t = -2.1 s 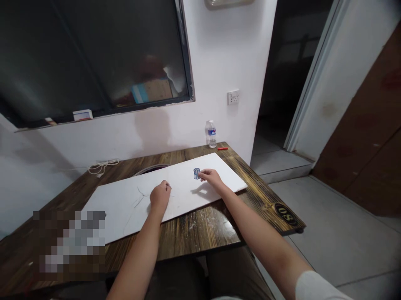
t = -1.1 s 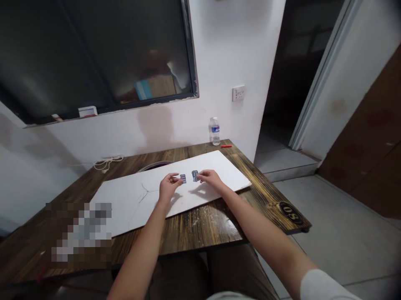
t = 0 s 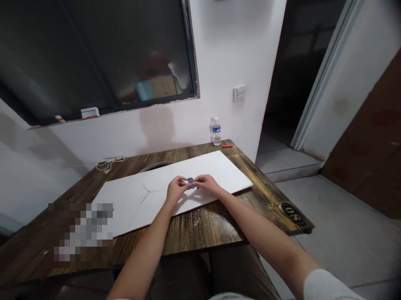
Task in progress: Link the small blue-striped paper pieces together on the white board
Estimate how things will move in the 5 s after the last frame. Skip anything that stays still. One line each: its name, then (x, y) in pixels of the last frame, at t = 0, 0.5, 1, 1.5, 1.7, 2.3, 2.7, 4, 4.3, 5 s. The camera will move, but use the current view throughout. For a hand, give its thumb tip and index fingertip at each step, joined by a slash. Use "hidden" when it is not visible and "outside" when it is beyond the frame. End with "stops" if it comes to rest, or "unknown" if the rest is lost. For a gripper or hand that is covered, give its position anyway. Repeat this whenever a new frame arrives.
bunch of small blue-striped paper pieces: (190, 181) (196, 175) (197, 176) (197, 176) (198, 176) (195, 179) (193, 182) stops
small blue-striped paper piece: hidden hidden hidden (179, 187) (178, 185) (188, 181) (191, 183) hidden hidden hidden
left hand: (193, 185)/(187, 181) (175, 190)/(177, 187) (177, 193)/(177, 196) (177, 190)/(183, 186) (176, 188)/(182, 183) (189, 182)/(186, 181) (192, 183)/(190, 184) (194, 187)/(194, 187) (194, 184)/(195, 186) (192, 183)/(194, 188)
right hand: (192, 184)/(193, 185) (197, 176)/(199, 178) (198, 176)/(199, 178) (199, 177)/(200, 178) (199, 177)/(200, 178) (196, 179)/(197, 181) (193, 184)/(194, 185) (195, 188)/(196, 188) (194, 186)/(195, 185) (192, 185)/(195, 185)

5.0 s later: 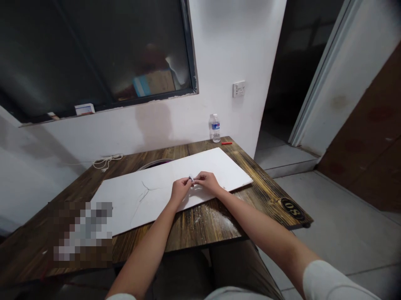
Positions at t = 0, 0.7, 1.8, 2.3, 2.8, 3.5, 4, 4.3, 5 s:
left hand: (191, 181)/(194, 185) (194, 179)/(194, 182) (192, 180)/(192, 185) (190, 179)/(190, 181) (191, 184)/(193, 184) (194, 186)/(192, 188) (184, 180)/(186, 180) (193, 186)/(198, 183) (191, 187)/(187, 178)
right hand: (192, 182)/(195, 182) (193, 181)/(194, 182) (194, 181)/(195, 182) (193, 180)/(193, 181) (195, 186)/(192, 184) (196, 184)/(191, 175) (197, 180)/(195, 182) (201, 183)/(199, 182) (198, 192)/(192, 187)

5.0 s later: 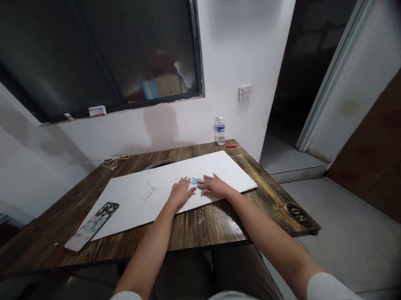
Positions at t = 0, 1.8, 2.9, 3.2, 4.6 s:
left hand: (195, 187)/(192, 179) (194, 186)/(192, 179) (198, 191)/(202, 182) unknown

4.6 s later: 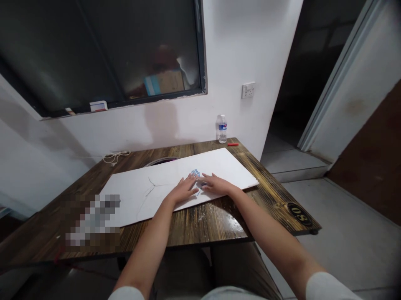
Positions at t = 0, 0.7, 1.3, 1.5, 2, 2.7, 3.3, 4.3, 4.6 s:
bunch of small blue-striped paper pieces: (196, 177) (197, 176) (196, 175) (196, 175) (199, 178) (197, 176) (201, 178) (192, 180) (187, 184)
left hand: (200, 190)/(200, 177) (198, 189)/(199, 178) (199, 192)/(201, 192) (195, 188)/(196, 191) (195, 187)/(195, 179) (196, 191)/(199, 189) (193, 187)/(192, 190) (185, 177)/(185, 176) (177, 175)/(177, 176)
right hand: (203, 189)/(195, 180) (202, 193)/(194, 187) (200, 180)/(194, 175) (199, 178)/(194, 174) (211, 191)/(204, 187) (197, 178)/(193, 173) (212, 187)/(207, 183) (193, 185)/(188, 179) (189, 185)/(187, 175)

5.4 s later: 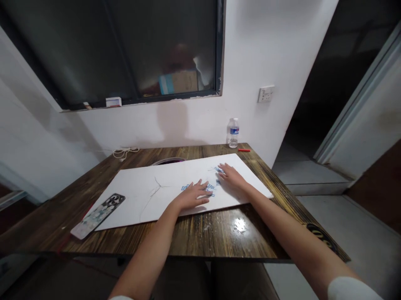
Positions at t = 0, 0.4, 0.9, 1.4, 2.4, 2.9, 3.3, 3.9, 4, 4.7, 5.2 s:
bunch of small blue-striped paper pieces: (209, 187) (207, 186) (207, 186) (205, 185) (203, 185) (199, 184) (201, 184) (201, 190) (201, 188) (196, 181) (199, 181)
left hand: (209, 201)/(212, 192) (202, 194)/(203, 185) (208, 200)/(212, 189) (201, 192)/(201, 193) (203, 194)/(204, 192) (191, 186)/(196, 184) (195, 192)/(200, 190) (205, 202)/(208, 199) (202, 199)/(204, 197) (205, 197)/(209, 186) (203, 195)/(205, 186)
right hand: (218, 174)/(216, 167) (220, 184)/(217, 177) (210, 187)/(207, 174) (209, 180)/(207, 173) (208, 185)/(206, 183) (210, 192)/(209, 189) (209, 196)/(206, 195) (198, 185)/(192, 183) (198, 184)/(192, 180) (217, 184)/(212, 180) (217, 195)/(210, 187)

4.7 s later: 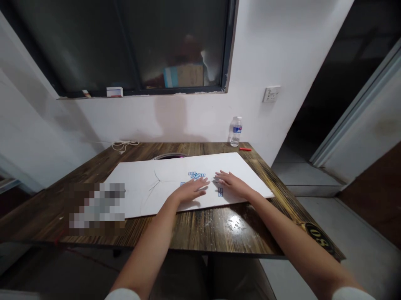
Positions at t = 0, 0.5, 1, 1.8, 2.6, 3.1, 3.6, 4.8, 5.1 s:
left hand: (206, 193)/(210, 183) (204, 191)/(206, 183) (202, 185)/(202, 176) (201, 181)/(200, 180) (201, 184)/(201, 179) (205, 189)/(208, 184) (205, 188)/(207, 183) (198, 181)/(197, 179) (197, 182)/(196, 180)
right hand: (219, 181)/(213, 177) (218, 192)/(212, 184) (215, 192)/(209, 184) (219, 185)/(216, 177) (212, 191)/(206, 184) (212, 191)/(208, 186) (212, 194)/(207, 183) (207, 187)/(205, 178) (204, 178)/(206, 173)

